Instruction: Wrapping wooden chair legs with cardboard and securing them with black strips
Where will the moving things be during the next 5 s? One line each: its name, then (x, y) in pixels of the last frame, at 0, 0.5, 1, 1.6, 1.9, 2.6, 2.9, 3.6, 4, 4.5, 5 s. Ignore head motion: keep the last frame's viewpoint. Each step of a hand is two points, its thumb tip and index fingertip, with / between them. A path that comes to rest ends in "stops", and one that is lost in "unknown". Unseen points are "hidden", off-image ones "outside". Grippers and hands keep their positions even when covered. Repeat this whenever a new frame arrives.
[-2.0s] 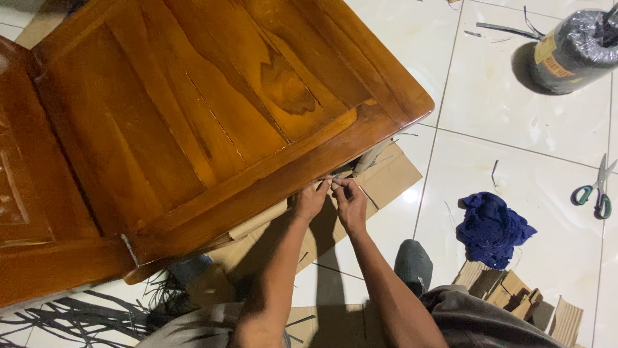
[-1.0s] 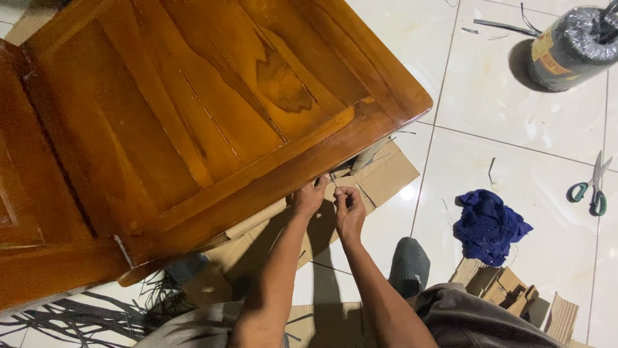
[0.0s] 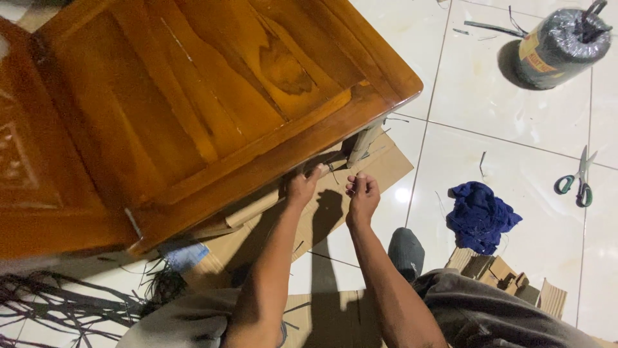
black plastic strip: hidden hidden (270, 245) (288, 256) (308, 258) (317, 232) (325, 208) (308, 200) (309, 192) (308, 197) (305, 188)
left hand: (319, 170)/(311, 187) (283, 213)/(284, 210) (265, 249)/(267, 244) (283, 254)/(287, 246) (298, 258)/(299, 252) (319, 244)/(317, 240) (305, 215)/(309, 209) (290, 196)/(290, 191) (300, 183)/(296, 188) (294, 187)/(296, 187) (294, 188)/(304, 177)
right hand: (362, 174)/(359, 177) (334, 216)/(334, 218) (287, 278)/(281, 269) (296, 273)/(284, 265) (318, 242)/(313, 229) (312, 225)/(315, 223) (328, 215)/(330, 220) (316, 200)/(313, 197) (311, 192)/(308, 186) (310, 197)/(309, 195) (304, 187)/(305, 194)

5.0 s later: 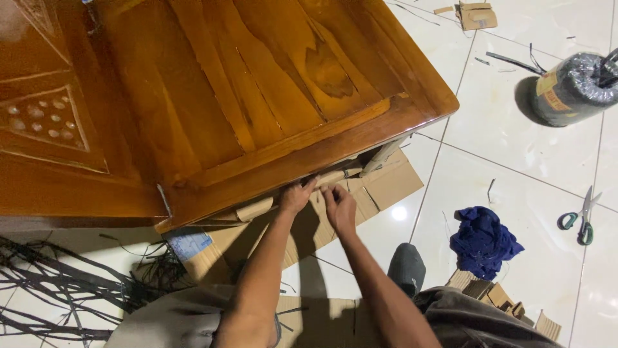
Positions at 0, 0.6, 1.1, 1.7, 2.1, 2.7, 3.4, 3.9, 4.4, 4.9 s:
left hand: (305, 188)/(318, 179) (308, 189)/(317, 180) (315, 185)/(306, 198) (316, 203)/(313, 190) (313, 194)/(318, 194) (305, 188)/(315, 182) (318, 192)/(325, 184) (310, 188)/(319, 180) (315, 191)/(325, 184) (322, 195)/(319, 191)
right hand: (323, 188)/(323, 196) (324, 175)/(325, 176) (335, 175)/(332, 180) (324, 201)/(327, 184) (323, 201)/(323, 202) (324, 203)/(322, 211) (334, 199)/(335, 201) (330, 198)/(330, 197) (332, 200)/(329, 204) (330, 195)/(328, 194)

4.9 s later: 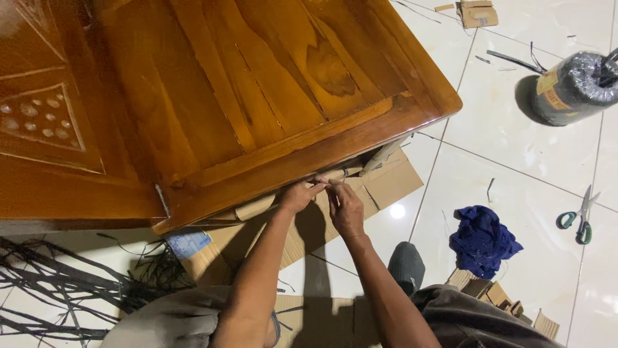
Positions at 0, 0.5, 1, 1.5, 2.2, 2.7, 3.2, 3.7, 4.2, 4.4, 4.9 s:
left hand: (321, 191)/(317, 187) (316, 193)/(314, 190) (316, 186)/(316, 184) (323, 188)/(316, 190) (308, 187)/(314, 181) (307, 185)/(309, 186) (319, 172)/(312, 181) (315, 182)/(315, 176) (319, 185)/(314, 191) (318, 186)/(315, 185) (316, 190)/(316, 188)

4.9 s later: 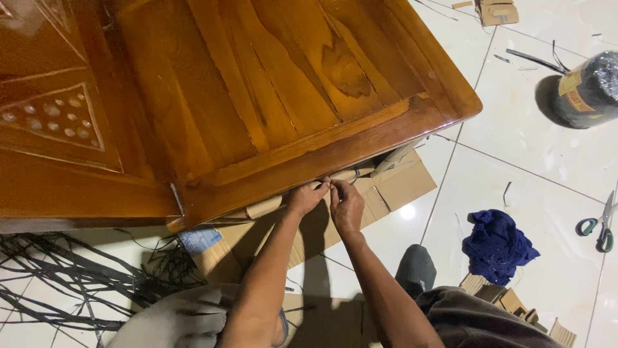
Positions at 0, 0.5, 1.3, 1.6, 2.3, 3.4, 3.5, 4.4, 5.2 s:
left hand: (322, 190)/(321, 188) (324, 182)/(322, 182) (318, 198)/(326, 185) (325, 184)/(321, 181) (325, 179)/(318, 191) (302, 241)/(310, 233) (295, 247)/(300, 239) (263, 240)/(266, 230) (283, 254)/(283, 242)
right hand: (333, 187)/(332, 184) (332, 187)/(331, 185) (332, 187)/(331, 186) (331, 187)/(331, 186) (332, 193)/(330, 196) (353, 261)/(353, 252) (351, 263)/(350, 254) (301, 286)/(299, 269) (300, 271)/(292, 253)

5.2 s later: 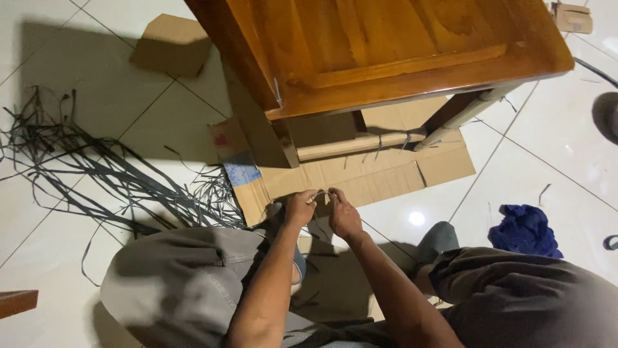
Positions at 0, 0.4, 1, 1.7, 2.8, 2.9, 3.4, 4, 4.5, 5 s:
black plastic strip: (322, 193) (338, 189) (355, 189) (377, 196) (353, 192) (353, 188) (352, 168) (343, 166) (340, 164) (344, 159)
left hand: (314, 203)/(317, 192) (333, 184)/(332, 184) (345, 176)/(345, 177) (356, 169)/(355, 170) (348, 178)/(346, 177) (345, 173)/(347, 167) (341, 155)/(339, 146) (335, 153)/(332, 158) (341, 147)/(334, 156) (342, 138)/(334, 149)
right hand: (336, 213)/(330, 197) (355, 192)/(348, 182) (367, 198)/(364, 201) (401, 218)/(402, 221) (360, 204)/(360, 208) (361, 202)/(362, 207) (357, 175)/(356, 180) (350, 158)/(349, 157) (344, 159)/(343, 153) (344, 165)/(342, 167)

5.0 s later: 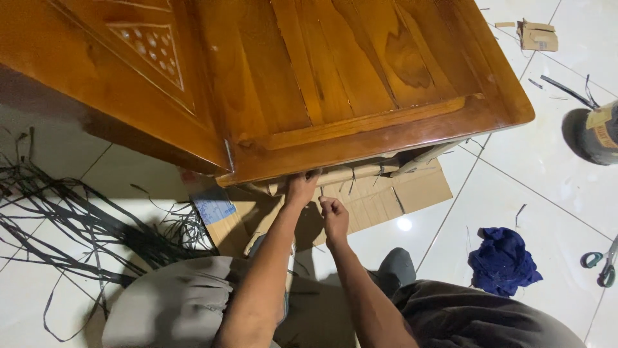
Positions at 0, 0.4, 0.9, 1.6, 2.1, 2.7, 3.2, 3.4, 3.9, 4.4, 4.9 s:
black plastic strip: (322, 192) (323, 185) (322, 175) (325, 181) (322, 188) (323, 190) (326, 185) (326, 187) (328, 189) (331, 188) (332, 185)
left hand: (318, 171)/(312, 181) (318, 172)/(317, 178) (319, 174)/(315, 186) (316, 178)/(317, 175) (317, 179)/(316, 181) (324, 180)/(319, 178) (316, 178)/(320, 170) (322, 173)/(312, 176) (324, 177)/(317, 186) (329, 179)/(321, 183) (330, 186)/(329, 182)
right hand: (322, 200)/(320, 201) (324, 191)/(323, 196) (324, 167)/(324, 165) (344, 187)/(331, 195) (323, 198)/(326, 181) (319, 195)/(317, 192) (331, 199)/(329, 202) (331, 200)/(328, 204) (334, 201)/(331, 205) (334, 193)/(337, 195) (330, 197)/(332, 197)

